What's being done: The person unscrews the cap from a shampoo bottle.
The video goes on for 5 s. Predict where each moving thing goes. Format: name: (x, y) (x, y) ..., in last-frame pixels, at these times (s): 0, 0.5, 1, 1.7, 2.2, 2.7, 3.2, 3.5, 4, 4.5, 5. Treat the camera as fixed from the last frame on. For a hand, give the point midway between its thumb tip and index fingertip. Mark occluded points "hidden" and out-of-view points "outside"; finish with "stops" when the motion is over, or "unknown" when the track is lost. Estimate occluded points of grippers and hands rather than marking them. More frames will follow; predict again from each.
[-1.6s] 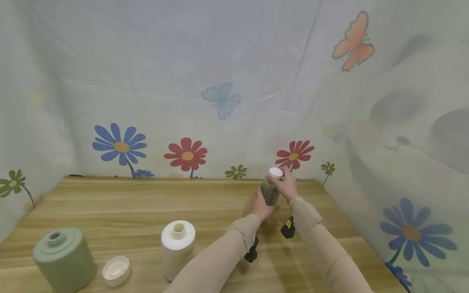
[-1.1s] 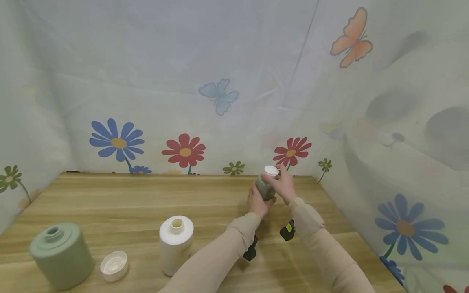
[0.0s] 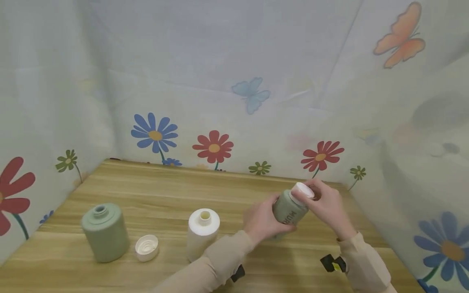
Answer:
green shampoo bottle with dark lettering: (287, 212) (280, 235) (272, 247) (267, 248) (270, 249) (270, 253) (271, 253) (271, 254) (271, 258) stops
white shampoo bottle cap: (303, 193) (298, 223) (292, 231) (288, 235) (290, 235) (291, 240) (291, 239) (291, 240) (292, 246) (291, 243) (293, 247)
left hand: (284, 210) (275, 235) (268, 244) (266, 246) (268, 246) (269, 251) (269, 251) (269, 252) (270, 255) stops
right hand: (292, 190) (287, 210) (280, 227) (278, 231) (281, 226) (282, 236) (283, 228) (281, 231) (283, 244) (285, 235) (286, 244)

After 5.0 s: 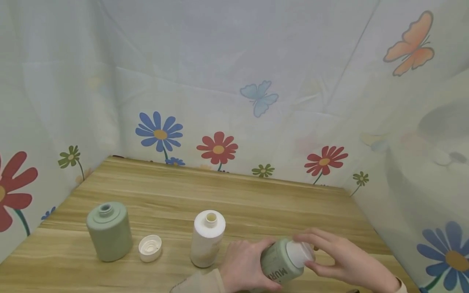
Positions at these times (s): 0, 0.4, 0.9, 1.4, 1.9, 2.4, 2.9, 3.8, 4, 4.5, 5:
left hand: (275, 261) (274, 261) (274, 263) (274, 264) (272, 264) (272, 264) (274, 264) (275, 268) stops
right hand: (292, 249) (292, 240) (289, 248) (290, 247) (289, 247) (288, 253) (289, 242) (288, 248) (285, 241) (290, 259) (286, 252)

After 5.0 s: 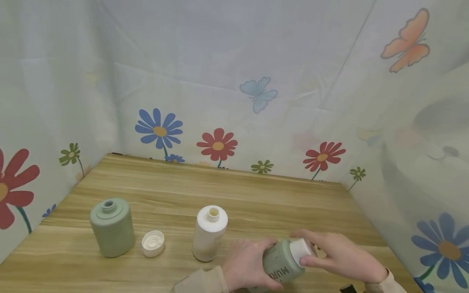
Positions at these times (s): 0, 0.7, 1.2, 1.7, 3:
green shampoo bottle with dark lettering: (279, 262) (280, 264) (280, 264) (284, 258) (304, 243)
white shampoo bottle cap: (302, 251) (304, 253) (306, 253) (319, 233) (324, 250)
left hand: (276, 263) (276, 263) (276, 263) (282, 256) (301, 238)
right hand: (288, 245) (288, 253) (292, 250) (307, 231) (313, 242)

